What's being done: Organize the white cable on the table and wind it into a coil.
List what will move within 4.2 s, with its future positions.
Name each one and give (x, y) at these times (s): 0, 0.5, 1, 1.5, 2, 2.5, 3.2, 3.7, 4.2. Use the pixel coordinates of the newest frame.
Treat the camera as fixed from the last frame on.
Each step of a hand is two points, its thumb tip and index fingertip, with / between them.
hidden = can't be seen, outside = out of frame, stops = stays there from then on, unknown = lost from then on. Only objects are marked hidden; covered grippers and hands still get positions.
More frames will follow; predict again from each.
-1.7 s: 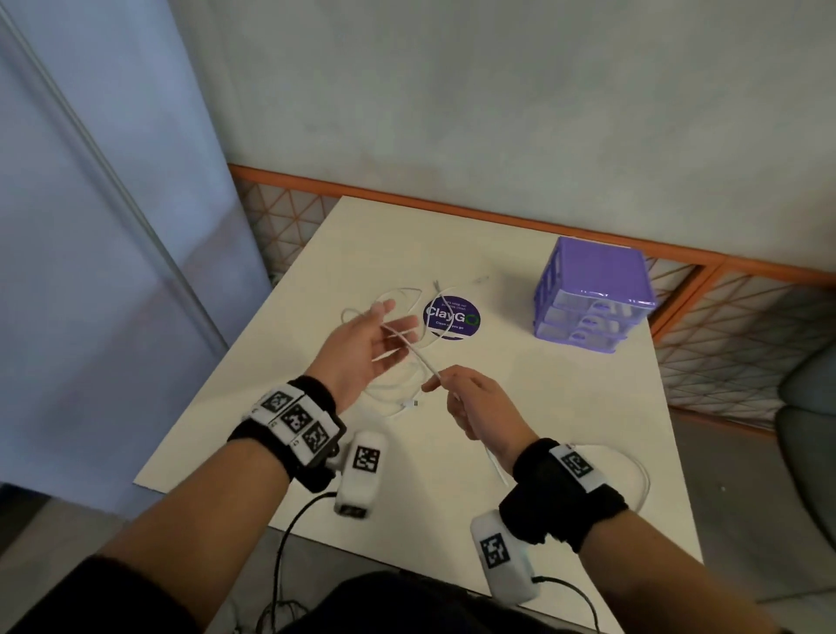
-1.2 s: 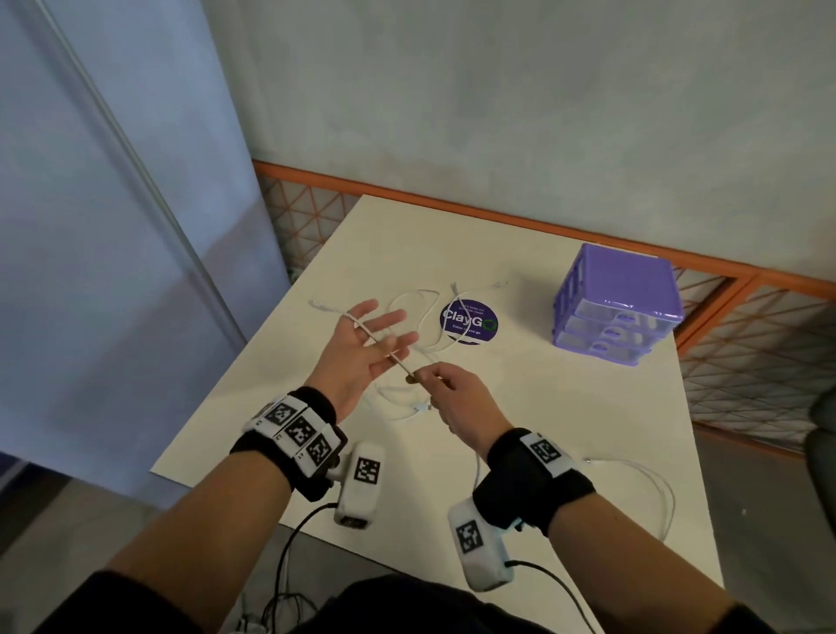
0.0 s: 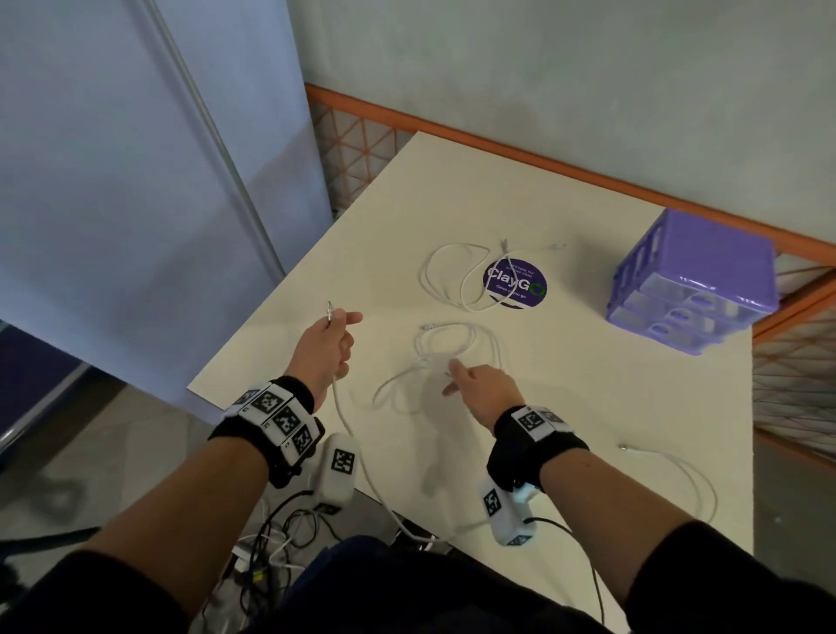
bunch of white cables: (392, 386) (434, 376) (422, 329) (422, 303) (416, 310) (428, 334) (423, 339) (449, 342) (470, 319)
left hand: (340, 310)/(362, 319) (350, 308)/(372, 321) (416, 286)/(427, 276) (419, 243)/(436, 244) (408, 228)/(429, 245) (390, 240)/(416, 253) (397, 246)/(415, 261) (455, 249)/(469, 267) (456, 222)/(465, 229)
right hand: (458, 365)/(447, 395) (466, 395)/(472, 391) (437, 287)/(434, 280) (447, 280)/(433, 298) (424, 295)/(418, 302) (455, 331)/(453, 357) (454, 332)/(464, 332) (520, 225)/(508, 234) (513, 315)/(499, 325)

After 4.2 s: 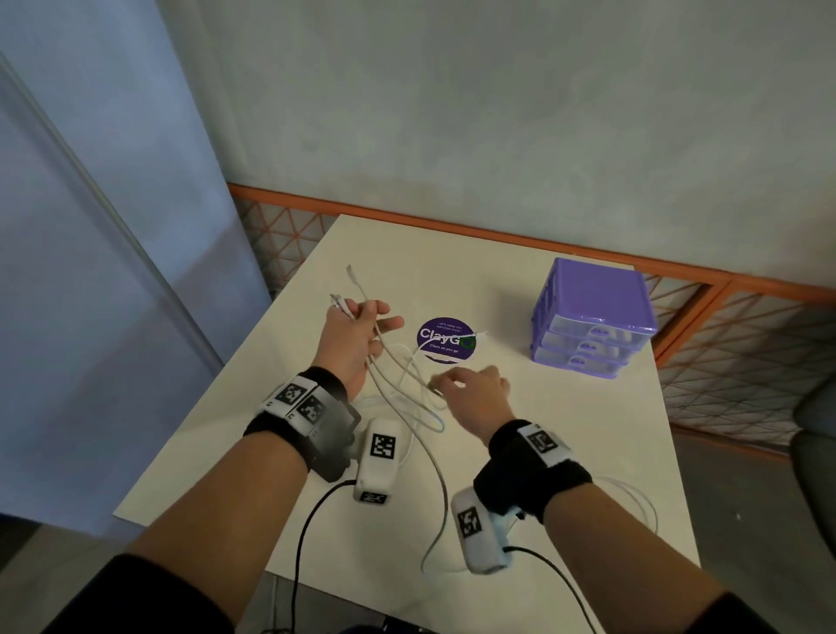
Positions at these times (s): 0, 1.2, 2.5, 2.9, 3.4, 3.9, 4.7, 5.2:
bunch of white cables: (398, 386) (393, 354) (436, 289) (436, 280) (431, 260) (431, 268) (415, 249) (427, 240)
left hand: (370, 301)/(377, 307) (364, 269)/(387, 272) (389, 260)/(389, 291) (342, 240)/(352, 271) (455, 345)/(418, 328) (409, 312)/(382, 300) (362, 270)/(352, 283) (404, 321)/(374, 303)
right hand: (438, 374)/(429, 385) (393, 365)/(401, 396) (435, 301)/(441, 331) (465, 316)/(463, 338) (461, 268)/(462, 286) (473, 279)/(458, 290) (463, 263)/(455, 257) (488, 226)/(481, 232)

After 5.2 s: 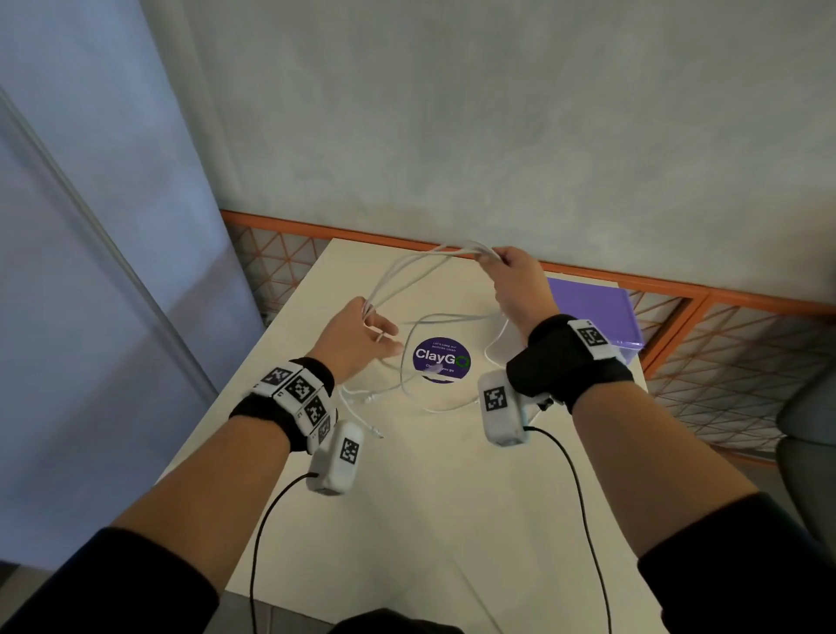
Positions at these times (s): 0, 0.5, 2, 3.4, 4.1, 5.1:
bunch of white cables: (425, 265) (421, 245) (442, 261) (454, 260) (449, 275) (431, 311)
left hand: (404, 344)/(375, 327) (463, 330)/(443, 296) (390, 328)/(387, 349) (413, 342)/(406, 366) (397, 345)/(394, 381) (402, 300)/(393, 332)
right hand: (482, 251)/(476, 257) (463, 241)/(458, 245) (523, 199)/(505, 217) (527, 159)/(505, 185) (544, 171)/(524, 184) (485, 316)/(493, 272)

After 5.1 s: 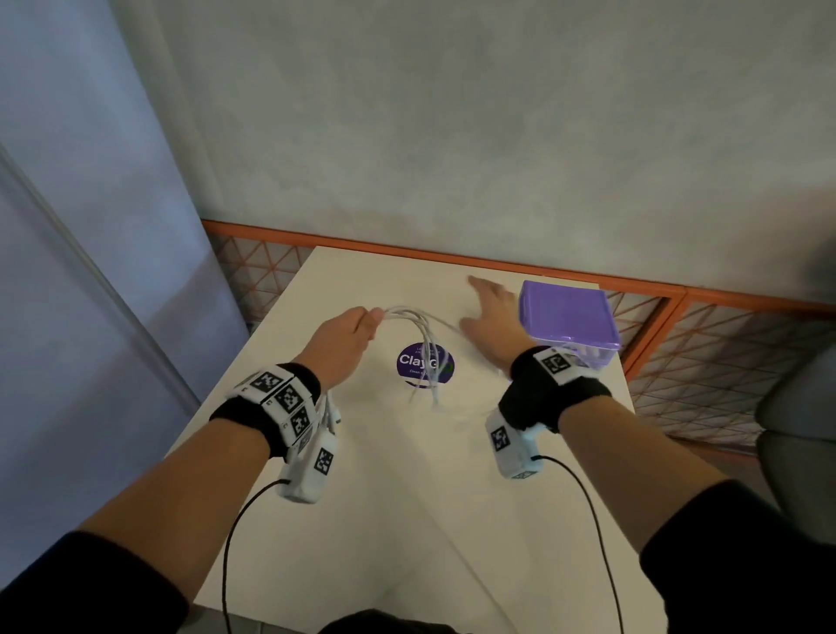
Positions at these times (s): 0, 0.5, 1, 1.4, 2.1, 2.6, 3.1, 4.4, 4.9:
bunch of white cables: (408, 318) (417, 294) (411, 289) (406, 301) (429, 321) (423, 315) (422, 308) (443, 365) (515, 372)
left hand: (378, 307)/(370, 340) (394, 304)/(391, 332) (438, 337)/(411, 312) (428, 343)/(426, 363) (442, 342)/(437, 376) (442, 332)/(435, 356) (416, 300)/(404, 334) (463, 323)/(431, 355) (528, 340)/(506, 364)
right hand: (463, 321)/(470, 278) (422, 293)/(440, 316) (449, 272)/(451, 272) (438, 259)/(438, 262) (437, 265)/(437, 272) (441, 245)/(445, 253) (449, 296)/(422, 289) (416, 391)/(425, 380) (503, 380)/(515, 375)

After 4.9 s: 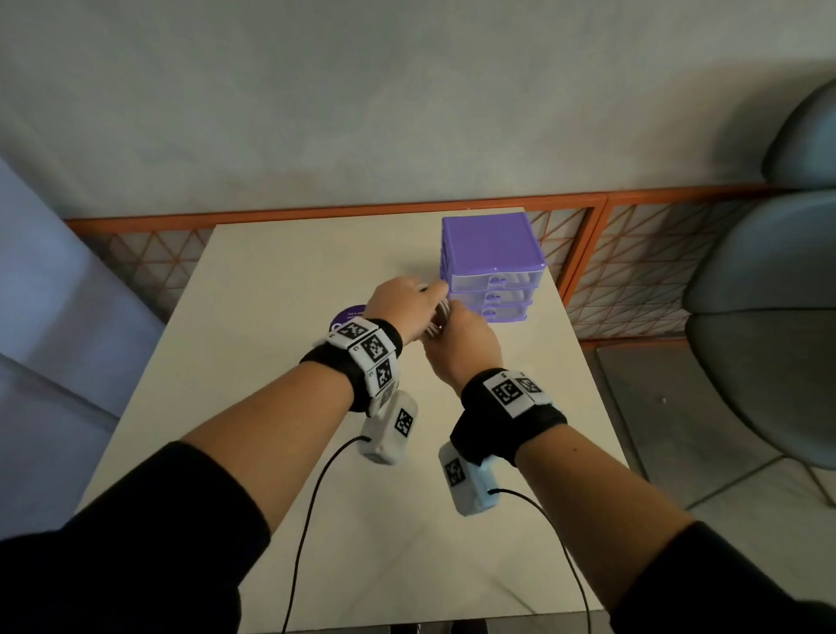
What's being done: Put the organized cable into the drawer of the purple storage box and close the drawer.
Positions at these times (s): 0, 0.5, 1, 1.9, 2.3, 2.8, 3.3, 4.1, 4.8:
bunch of white cables: (438, 318) (528, 333) (518, 307) (548, 330) (493, 306) (482, 304) (480, 313) (487, 308) (500, 297)
clear drawer with purple handle: (494, 297) (494, 297) (495, 293) (492, 324) (492, 324) (492, 324) (492, 324) (496, 317) (503, 310)
left hand: (443, 281)/(425, 312) (470, 285)/(466, 267) (461, 280)/(467, 258) (462, 280)/(466, 255) (462, 280)/(465, 256) (463, 280)/(466, 256) (463, 281)/(466, 256) (462, 280)/(466, 254) (487, 319)/(464, 275)
right hand: (427, 328)/(441, 321) (502, 337)/(504, 349) (491, 297)/(488, 308) (520, 318)/(521, 343) (475, 313)/(499, 314) (464, 299)/(507, 301) (503, 310)/(507, 306) (488, 331)/(486, 322) (523, 323)/(527, 283)

